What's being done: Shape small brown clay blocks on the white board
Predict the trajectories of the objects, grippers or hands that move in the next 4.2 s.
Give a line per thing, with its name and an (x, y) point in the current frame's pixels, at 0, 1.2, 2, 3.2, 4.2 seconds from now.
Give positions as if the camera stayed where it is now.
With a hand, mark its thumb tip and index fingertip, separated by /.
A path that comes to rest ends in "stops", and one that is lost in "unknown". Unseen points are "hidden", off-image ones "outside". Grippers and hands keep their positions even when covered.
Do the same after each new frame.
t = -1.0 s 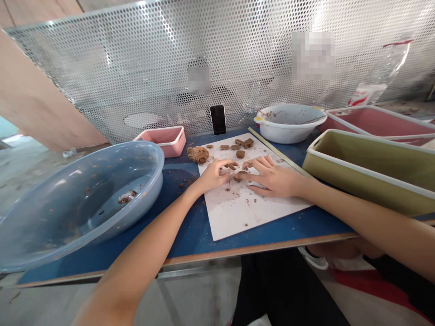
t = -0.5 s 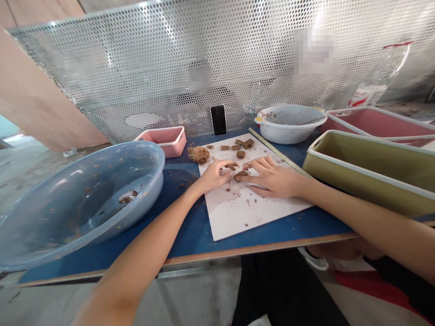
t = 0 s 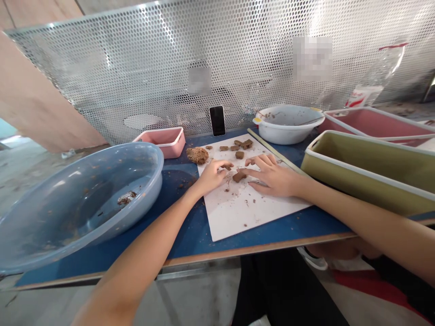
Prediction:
oblong brown clay block: (239, 177) (238, 176) (239, 176) (238, 177) (233, 168)
left hand: (223, 172)/(233, 168) (233, 179)/(237, 168) (236, 178)/(239, 172) (235, 181)/(245, 174) (237, 167)/(235, 156)
right hand: (250, 183)/(238, 174) (250, 174)/(246, 173) (245, 176)/(244, 177) (251, 170)/(246, 171) (252, 169)/(247, 171)

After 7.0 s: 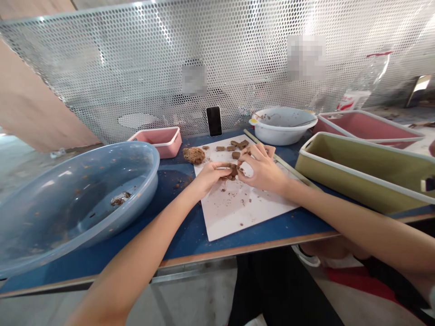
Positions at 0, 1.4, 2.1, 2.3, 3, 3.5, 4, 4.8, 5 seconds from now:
left hand: (234, 171)/(235, 168) (235, 171)/(235, 168) (230, 169)/(233, 163) (227, 169)/(233, 165) (226, 173)/(237, 173) (227, 178)/(236, 171) (222, 170)/(227, 162) (229, 180)/(232, 166) (227, 179)/(232, 167)
right hand: (239, 167)/(239, 167) (237, 167)/(237, 168) (241, 159)/(239, 162) (242, 159)/(239, 161) (242, 162)/(240, 163) (242, 163)/(240, 165) (241, 169)/(239, 171) (237, 174)/(236, 175) (238, 173)/(236, 173)

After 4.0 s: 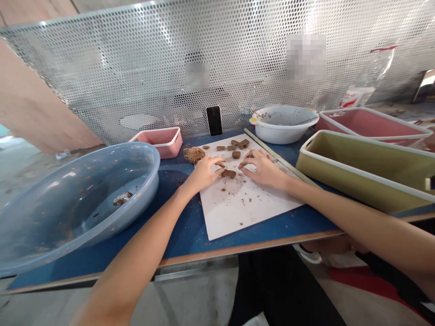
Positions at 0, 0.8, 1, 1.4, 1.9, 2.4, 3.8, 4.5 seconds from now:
oblong brown clay block: (228, 174) (229, 174) (228, 174) (230, 176) (234, 178) stops
left hand: (222, 169)/(227, 161) (229, 179)/(232, 166) (227, 178)/(233, 167) (231, 180)/(237, 169) (235, 184)/(239, 184) (235, 175)/(240, 171) (222, 176)/(236, 181) (223, 177)/(238, 184)
right hand: (241, 169)/(239, 170) (237, 174)/(236, 174) (239, 172)/(236, 172) (241, 168)/(239, 168) (241, 167)/(240, 167) (243, 167)/(240, 167) (244, 180)/(244, 184) (244, 179)/(244, 185)

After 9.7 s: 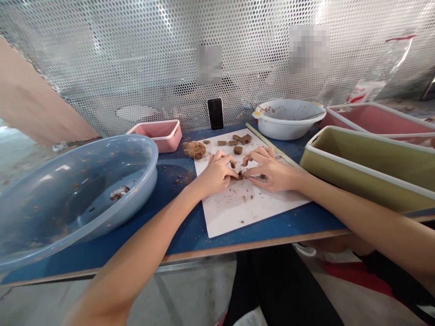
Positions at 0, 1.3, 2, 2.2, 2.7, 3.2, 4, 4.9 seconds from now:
left hand: (226, 174)/(240, 181) (235, 174)/(238, 173) (239, 180)/(237, 174) (239, 179)/(237, 175) (225, 175)/(237, 181) (226, 175)/(239, 181) (224, 171)/(236, 177) (225, 176)/(225, 174)

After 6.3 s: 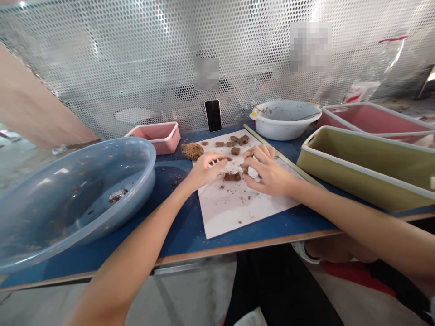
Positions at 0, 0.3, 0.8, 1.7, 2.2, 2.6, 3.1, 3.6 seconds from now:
left hand: (229, 160)/(232, 163) (212, 154)/(219, 156) (216, 158)/(222, 160) (218, 163)/(224, 165) (221, 163)/(226, 167) (220, 164)/(226, 167) stops
right hand: (244, 173)/(244, 174) (241, 171)/(245, 174) (240, 170)/(242, 172) (229, 176)/(228, 177) (229, 178)/(228, 181) stops

